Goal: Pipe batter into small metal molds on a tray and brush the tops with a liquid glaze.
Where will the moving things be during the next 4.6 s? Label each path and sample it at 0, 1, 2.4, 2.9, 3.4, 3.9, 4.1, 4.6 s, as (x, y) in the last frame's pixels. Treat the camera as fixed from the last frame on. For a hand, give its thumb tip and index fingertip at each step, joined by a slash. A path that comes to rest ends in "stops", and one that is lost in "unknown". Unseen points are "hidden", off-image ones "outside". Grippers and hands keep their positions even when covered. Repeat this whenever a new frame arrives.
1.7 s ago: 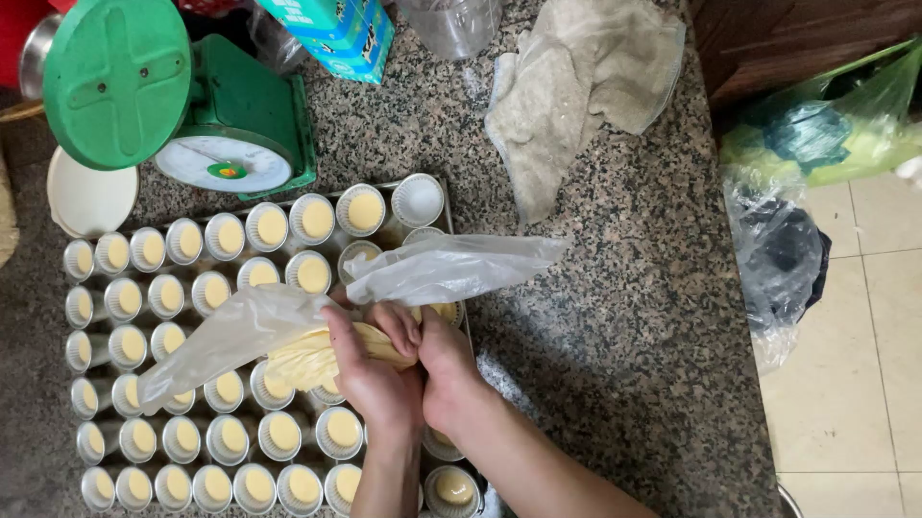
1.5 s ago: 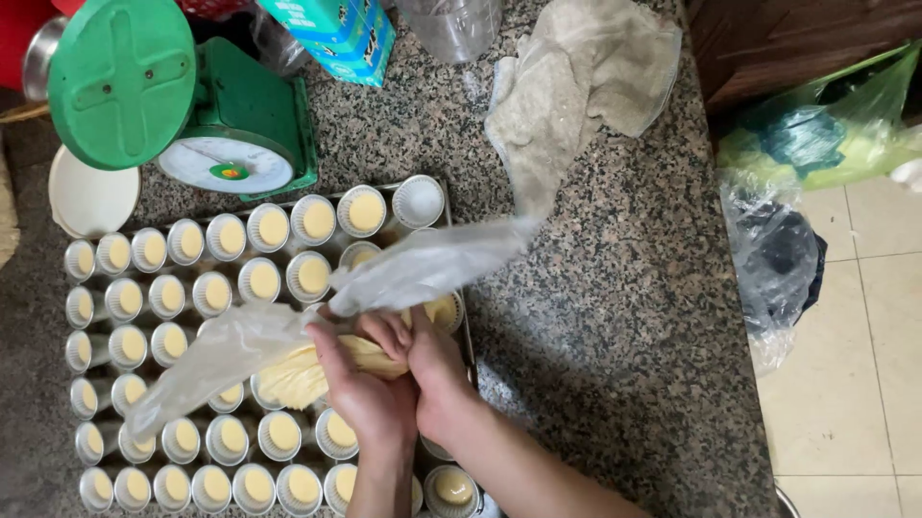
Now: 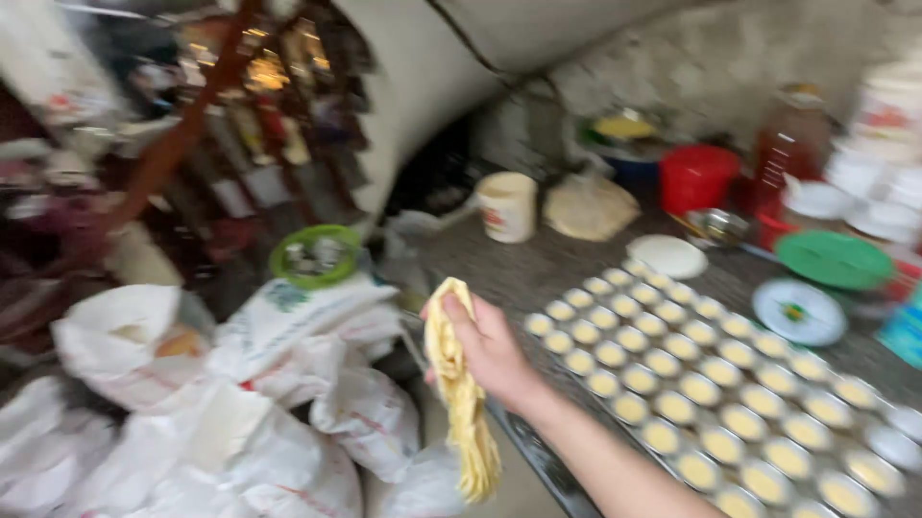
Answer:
plastic piping bag of yellow batter: (458, 386) (463, 382) (808, 433) (800, 430) (812, 429) stops
right hand: (453, 297)/(431, 317) (474, 319)/(458, 321) (847, 403)/(840, 410) (846, 412)/(847, 413) (843, 408)/(858, 409) (846, 409)/(861, 412) stops

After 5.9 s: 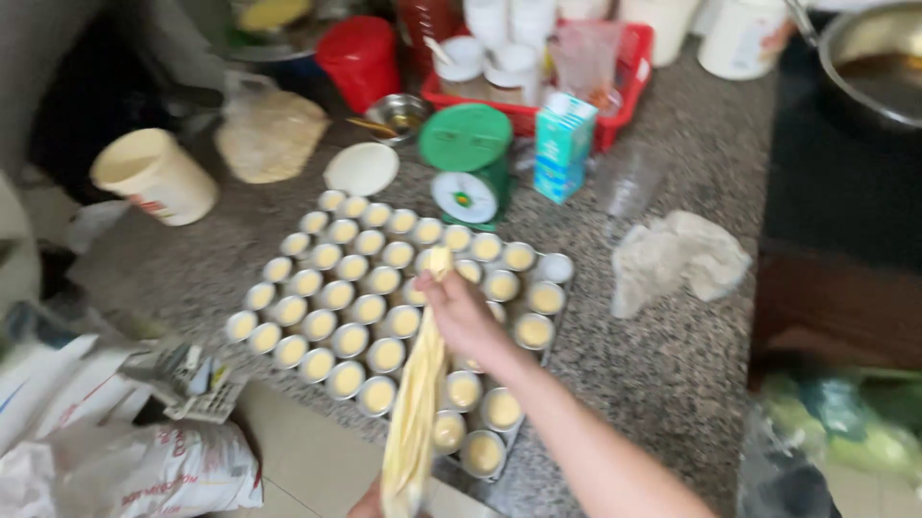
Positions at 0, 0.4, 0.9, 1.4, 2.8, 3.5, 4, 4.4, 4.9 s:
plastic piping bag of yellow batter: (419, 388) (294, 362) (318, 336) (420, 351) (475, 303) (475, 297) (477, 296) (475, 301) (466, 301)
right hand: (425, 275)/(421, 299) (238, 334)/(279, 269) (300, 230)/(327, 235) (454, 253)/(445, 266) (524, 262)/(518, 253) (528, 261)/(535, 253) (535, 258)/(540, 251) (539, 261)/(543, 251) (544, 248)/(517, 253)

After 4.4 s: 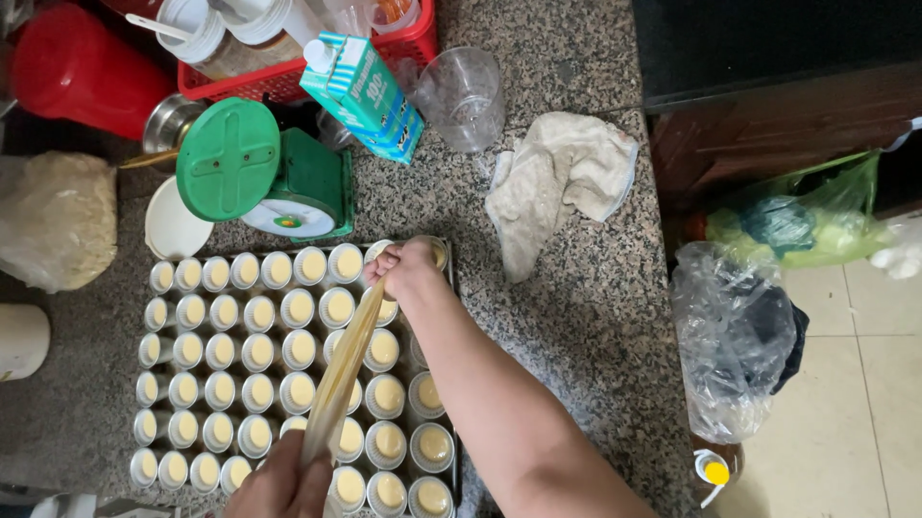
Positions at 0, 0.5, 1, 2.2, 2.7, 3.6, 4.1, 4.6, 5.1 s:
plastic piping bag of yellow batter: (343, 363) (333, 368) (343, 383) (305, 409) outside hidden hidden hidden hidden
right hand: (410, 252)/(404, 248) (403, 244)/(377, 263) (421, 256)/(399, 260) (368, 271)/(338, 276) outside unknown

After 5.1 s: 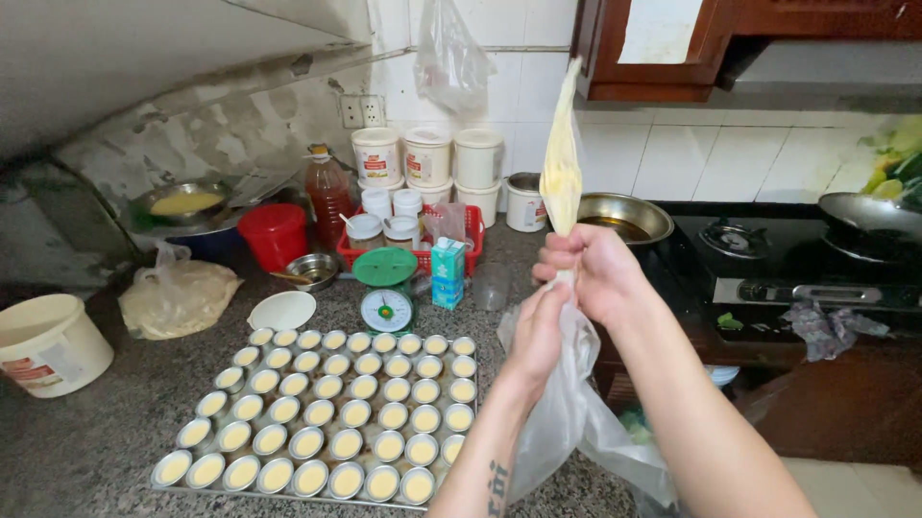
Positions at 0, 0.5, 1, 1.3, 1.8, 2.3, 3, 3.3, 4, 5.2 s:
plastic piping bag of yellow batter: (565, 252) (602, 283) (615, 295) (601, 291) (769, 504) hidden hidden hidden hidden (322, 506)
left hand: (566, 287)/(577, 307) (600, 330)/(616, 339) (601, 367)/(625, 377) (571, 388)/(595, 394) outside outside unknown
right hand: (567, 237)/(568, 242) (611, 226)/(618, 224) (632, 212)/(637, 209) (638, 190)/(636, 186) outside unknown

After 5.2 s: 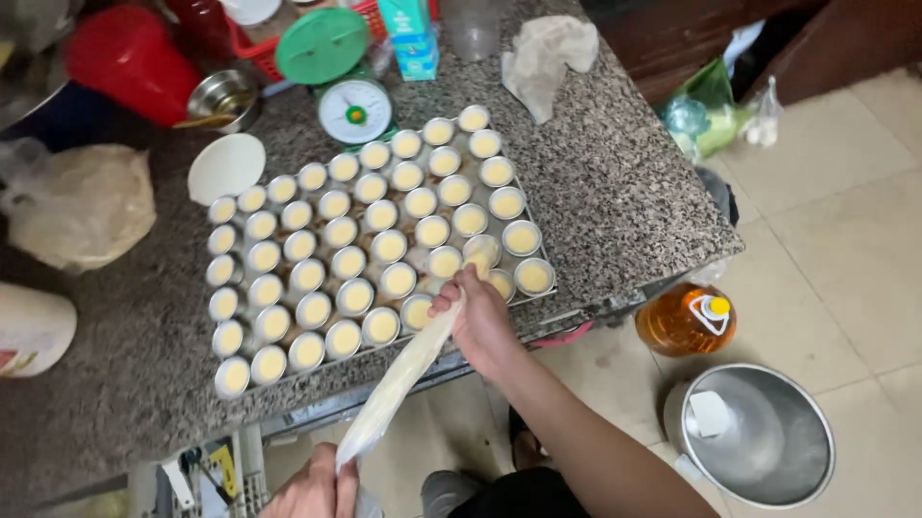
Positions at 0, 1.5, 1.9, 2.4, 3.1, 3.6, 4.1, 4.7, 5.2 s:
plastic piping bag of yellow batter: (409, 366) (282, 366) (134, 416) (72, 441) (160, 396) (216, 367) (278, 350) (359, 329) (367, 330)
left hand: (345, 465)/(335, 463) (244, 484)/(248, 488) outside outside (121, 484)/(120, 484) (136, 443)/(131, 429) (186, 395)/(178, 372) (269, 370)/(269, 341) (269, 364)/(262, 346)
right hand: (469, 265)/(459, 279) (281, 254)/(270, 277) (114, 314)/(106, 337) (40, 346)/(34, 370) (180, 304)/(168, 321) (297, 290)/(278, 305) (386, 292)/(368, 302) (480, 288)/(458, 290) (483, 292)/(467, 295)

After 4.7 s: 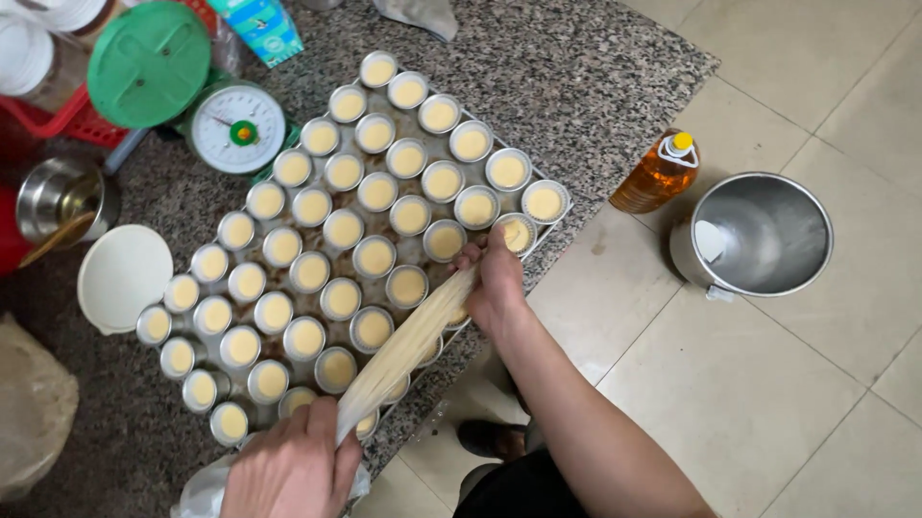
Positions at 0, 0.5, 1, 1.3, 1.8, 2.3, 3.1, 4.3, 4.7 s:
plastic piping bag of yellow batter: (411, 340) (416, 336) (406, 344) (416, 354) (424, 341) (448, 292) (442, 301) (441, 333) (389, 314)
left hand: (346, 440)/(324, 411) (338, 433)/(318, 421) (322, 432)/(305, 425) (320, 442)/(320, 439) (335, 423)/(317, 411) (362, 382)/(351, 358) (345, 366)/(332, 347) (384, 397)/(362, 382) (319, 396)/(301, 375)
right hand: (503, 226)/(483, 241) (504, 229)/(492, 241) (498, 236)/(482, 247) (482, 251)/(469, 272) (503, 235)/(484, 254) (539, 204)/(529, 207) (537, 203)/(516, 212) (526, 227)/(514, 220) (462, 207)/(455, 215)

